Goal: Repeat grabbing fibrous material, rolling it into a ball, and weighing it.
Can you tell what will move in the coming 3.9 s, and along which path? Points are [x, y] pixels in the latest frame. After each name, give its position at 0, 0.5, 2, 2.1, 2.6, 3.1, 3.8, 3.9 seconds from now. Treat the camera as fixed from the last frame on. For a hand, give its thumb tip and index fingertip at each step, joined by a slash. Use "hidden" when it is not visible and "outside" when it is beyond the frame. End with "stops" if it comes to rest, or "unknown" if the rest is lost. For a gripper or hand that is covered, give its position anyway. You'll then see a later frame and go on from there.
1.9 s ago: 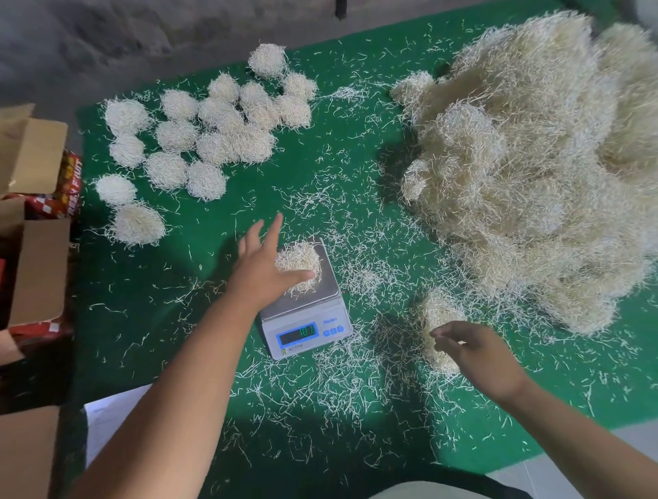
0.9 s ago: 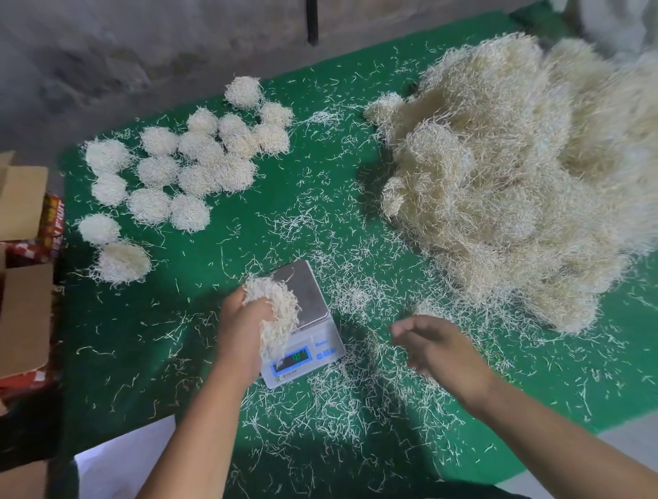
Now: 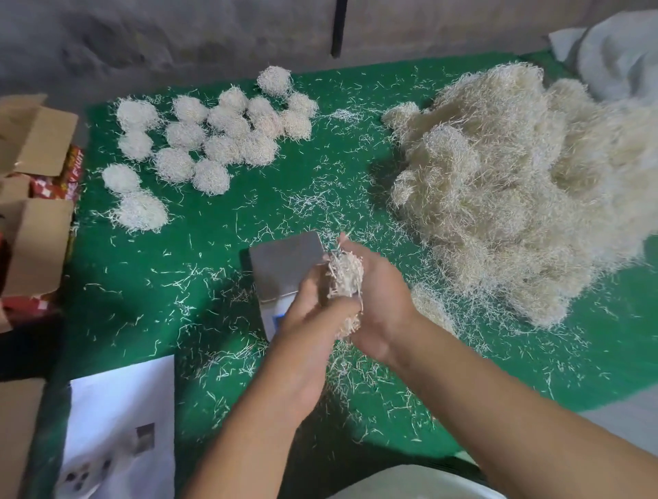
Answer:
small pale fiber ball: [345, 288] [322, 357] [409, 314] [397, 311] [336, 332] [290, 265] [295, 246] [297, 246]
left hand: [359, 303]/[342, 248] [305, 327]/[348, 305] [352, 273]/[371, 264] [347, 290]/[402, 291] [340, 292]/[351, 281] [305, 259]/[277, 249] [300, 247]/[278, 226] [282, 248]/[271, 231]
right hand: [337, 239]/[319, 263] [309, 299]/[282, 272] [380, 243]/[362, 269] [378, 244]/[367, 289] [335, 280]/[314, 287] [373, 280]/[368, 283] [388, 294]/[385, 293] [381, 286]/[379, 288]

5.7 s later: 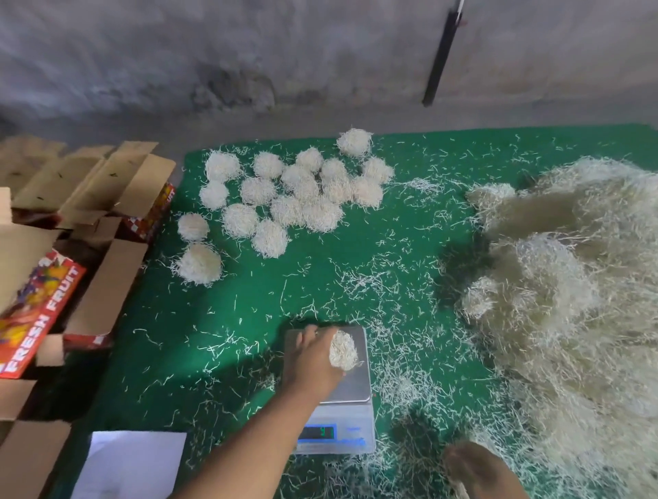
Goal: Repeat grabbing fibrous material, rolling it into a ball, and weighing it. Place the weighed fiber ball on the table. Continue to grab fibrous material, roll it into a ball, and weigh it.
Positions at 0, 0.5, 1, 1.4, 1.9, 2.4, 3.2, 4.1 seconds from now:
shaggy pale fiber ball: hidden hidden hidden hidden [572, 280] outside hidden hidden

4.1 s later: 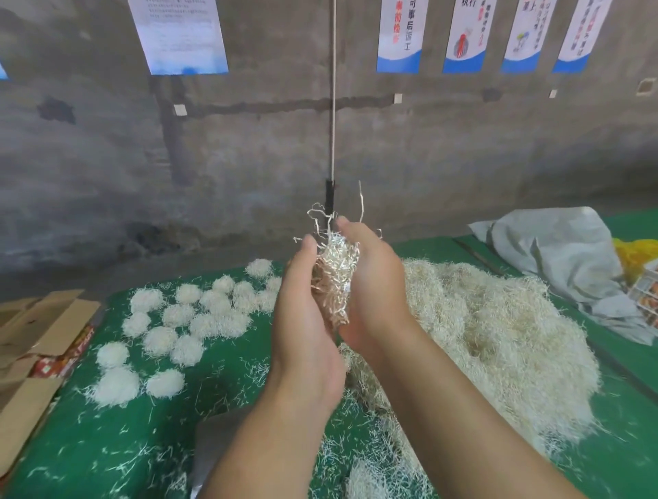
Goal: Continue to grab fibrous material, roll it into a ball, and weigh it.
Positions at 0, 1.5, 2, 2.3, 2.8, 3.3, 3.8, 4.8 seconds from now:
shaggy pale fiber ball: [337, 270] [298, 350] [309, 345] [332, 358] [308, 393] [305, 404] [318, 401] [312, 442]
left hand: [317, 240]/[345, 236] [282, 319]/[281, 328] [306, 319]/[292, 316] [267, 332]/[307, 324] [288, 347]/[305, 364] [285, 337]/[303, 348] [324, 388]/[325, 385] [328, 435]/[315, 421]
right hand: [329, 227]/[325, 240] [312, 310]/[325, 293] [321, 311]/[289, 342] [337, 298]/[328, 317] [315, 347]/[300, 333] [306, 353]/[304, 346] [319, 359]/[287, 385] [322, 383]/[298, 411]

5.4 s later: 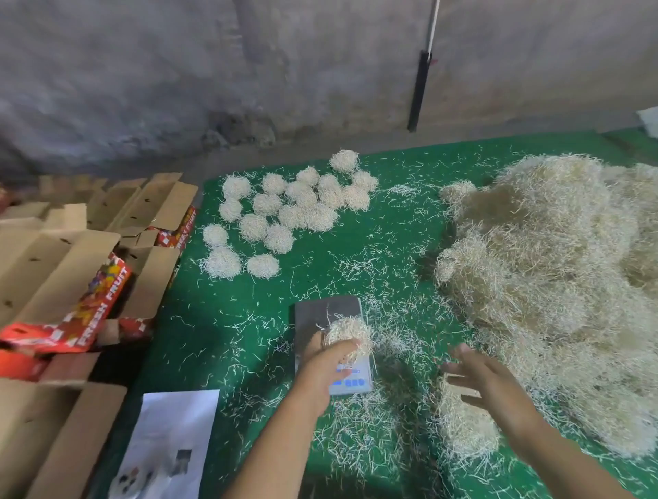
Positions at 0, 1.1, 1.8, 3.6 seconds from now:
shaggy pale fiber ball: [349, 339] [331, 317] stops

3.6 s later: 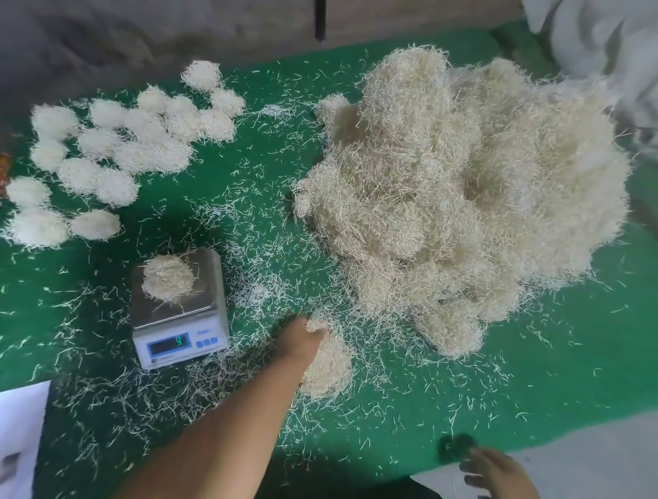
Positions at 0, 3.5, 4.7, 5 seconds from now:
loose oblong fiber clump: hidden [2, 354] [116, 388] [164, 375]

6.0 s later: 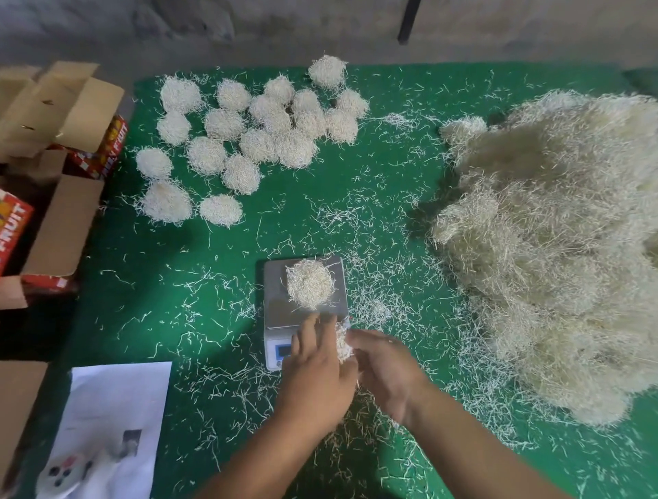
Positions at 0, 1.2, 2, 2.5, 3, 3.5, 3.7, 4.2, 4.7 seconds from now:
loose oblong fiber clump: [343, 342] [302, 273] hidden hidden hidden hidden hidden hidden hidden
left hand: [350, 354]/[334, 309] [300, 297]/[284, 264] [303, 289]/[281, 256] [268, 297]/[260, 284] [241, 333]/[244, 322] [246, 336]/[251, 325] [258, 331]/[259, 321] [302, 301]/[277, 269] [300, 295]/[283, 279]
right hand: [343, 339]/[339, 344] [296, 291]/[313, 266] [308, 278]/[323, 252] [330, 291]/[340, 272] [350, 329]/[356, 310] [353, 333]/[355, 317] [355, 331]/[357, 317] [347, 313]/[345, 305] [325, 287]/[323, 281]

